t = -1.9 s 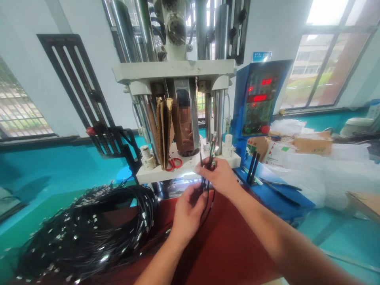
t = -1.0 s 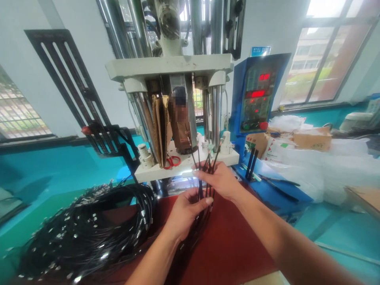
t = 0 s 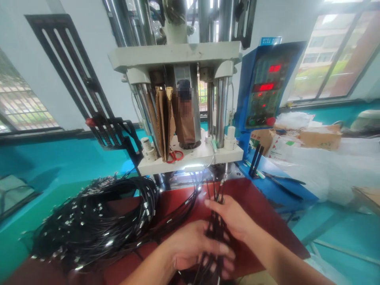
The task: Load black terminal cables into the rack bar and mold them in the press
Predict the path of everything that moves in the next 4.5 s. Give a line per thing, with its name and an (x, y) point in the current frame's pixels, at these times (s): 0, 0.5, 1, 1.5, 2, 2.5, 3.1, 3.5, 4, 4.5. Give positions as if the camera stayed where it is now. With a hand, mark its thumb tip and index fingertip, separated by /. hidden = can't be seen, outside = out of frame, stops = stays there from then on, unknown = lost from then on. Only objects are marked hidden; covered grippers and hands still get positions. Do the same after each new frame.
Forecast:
bunch of black terminal cables: (216, 230) (226, 228) (225, 229) (227, 229) (226, 230) (223, 233) (226, 232) (222, 229) (226, 225) (219, 225)
left hand: (228, 247)/(230, 243) (234, 220)/(232, 216) (225, 210)/(228, 208) (228, 212)/(229, 211) (233, 217)/(224, 212) (232, 215)/(223, 206) (231, 214)/(226, 203) (228, 206)/(223, 196) (232, 205)/(233, 204) (226, 207)/(223, 202)
right hand: (208, 200)/(211, 204) (222, 178)/(218, 175) (221, 183)/(217, 182) (221, 184)/(222, 190) (225, 181)/(222, 181) (229, 182)/(225, 178) (231, 183)/(222, 185) (233, 182)/(231, 180) (223, 181)/(219, 180) (215, 184)/(210, 189)

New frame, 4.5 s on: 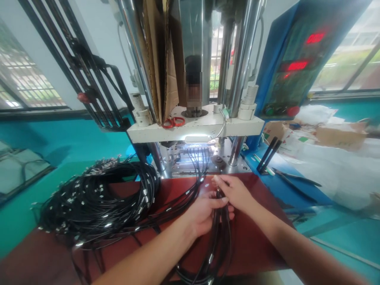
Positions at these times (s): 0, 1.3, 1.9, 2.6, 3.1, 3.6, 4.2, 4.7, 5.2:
bunch of black terminal cables: (220, 220) (225, 240) (226, 244) (227, 244) (223, 240) (229, 242) (228, 245) (228, 247) (222, 243)
metal rack bar: hidden (249, 191) (246, 188) (246, 190) (255, 198) (253, 196) (250, 195) (247, 192) (252, 197)
left hand: (229, 202)/(225, 197) (246, 215)/(244, 213) (247, 219)/(247, 219) (251, 215)/(246, 216) (241, 205)/(236, 205) (252, 214)/(245, 213) (254, 217)/(250, 220) (256, 216)/(250, 219) (234, 198)/(236, 203)
right hand: (218, 177)/(213, 181) (262, 199)/(247, 193) (260, 200)/(247, 191) (261, 202)/(249, 194) (266, 204)/(252, 198) (266, 204)/(252, 198) (265, 205)/(251, 197) (260, 207)/(249, 198) (264, 205)/(250, 201)

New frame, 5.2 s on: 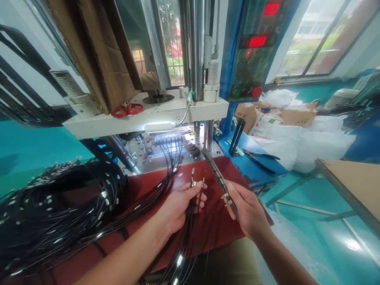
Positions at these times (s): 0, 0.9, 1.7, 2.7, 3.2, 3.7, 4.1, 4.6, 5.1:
metal rack bar: (220, 180) (212, 178) (215, 180) (212, 183) stops
left hand: (203, 184)/(206, 188) (218, 193)/(213, 199) (199, 188)/(203, 188) (216, 192)/(210, 196) (216, 193)/(210, 197) (200, 202)/(201, 187) (201, 192)/(196, 189) (206, 189)/(202, 195) (206, 189)/(204, 194)
right hand: (230, 186)/(219, 184) (223, 189)/(214, 184) (227, 188)/(217, 185) (224, 190)/(213, 186) (222, 193)/(213, 185) (225, 192)/(215, 186) (224, 193)/(214, 187) stops

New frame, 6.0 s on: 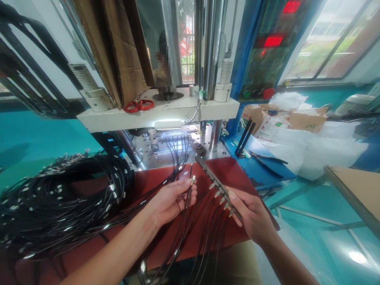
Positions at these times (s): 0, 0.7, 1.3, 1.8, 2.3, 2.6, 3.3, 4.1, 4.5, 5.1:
bunch of black terminal cables: (201, 230) (202, 229) (202, 229) (201, 230) (201, 226) (200, 226) (199, 227) (198, 226) (199, 228) (196, 222)
left hand: (192, 184)/(193, 182) (205, 181)/(194, 181) (207, 182)/(196, 180) (200, 173)/(194, 176) (190, 162)/(187, 166) (195, 168)/(190, 172) (203, 179)/(202, 185) (204, 178)/(203, 184) (206, 176)/(201, 184) (181, 149)/(179, 151)
right hand: (230, 193)/(219, 187) (230, 193)/(218, 187) (229, 195)/(217, 188) (228, 195)/(216, 188) (230, 193)/(219, 188) (230, 192)/(218, 187) (229, 193)/(218, 187) (228, 194)/(217, 187) (226, 195)/(216, 188) (220, 200)/(222, 203)

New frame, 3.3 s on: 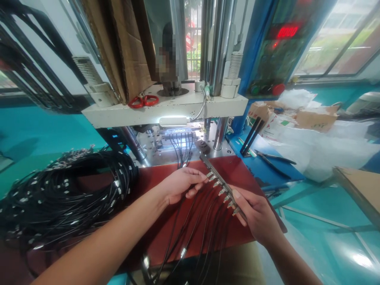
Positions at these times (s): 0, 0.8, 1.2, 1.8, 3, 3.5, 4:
bunch of black terminal cables: (203, 226) (202, 225) (202, 226) (199, 220) (201, 212) stops
metal rack bar: (222, 184) (221, 184) (218, 183) (216, 185) (219, 192) stops
bunch of black terminal cables: (183, 162) (183, 162) (183, 162) (175, 175) (169, 167) (144, 197) hidden
left hand: (208, 178)/(206, 183) (209, 176)/(207, 183) (211, 175)/(205, 183) (186, 147)/(183, 149) (181, 149)/(180, 147) (161, 192)/(171, 187) unknown
right hand: (234, 192)/(222, 187) (233, 194)/(222, 186) (231, 195)/(221, 188) (224, 199)/(227, 202) unknown

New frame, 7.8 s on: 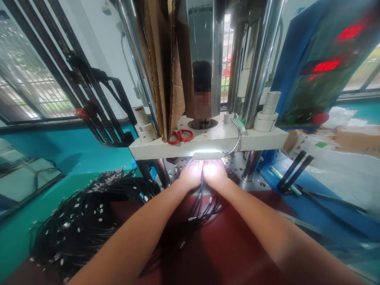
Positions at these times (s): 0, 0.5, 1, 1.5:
right hand: (203, 168)/(205, 169) (220, 168)/(218, 163) (218, 166)/(216, 162) (209, 168)/(211, 160)

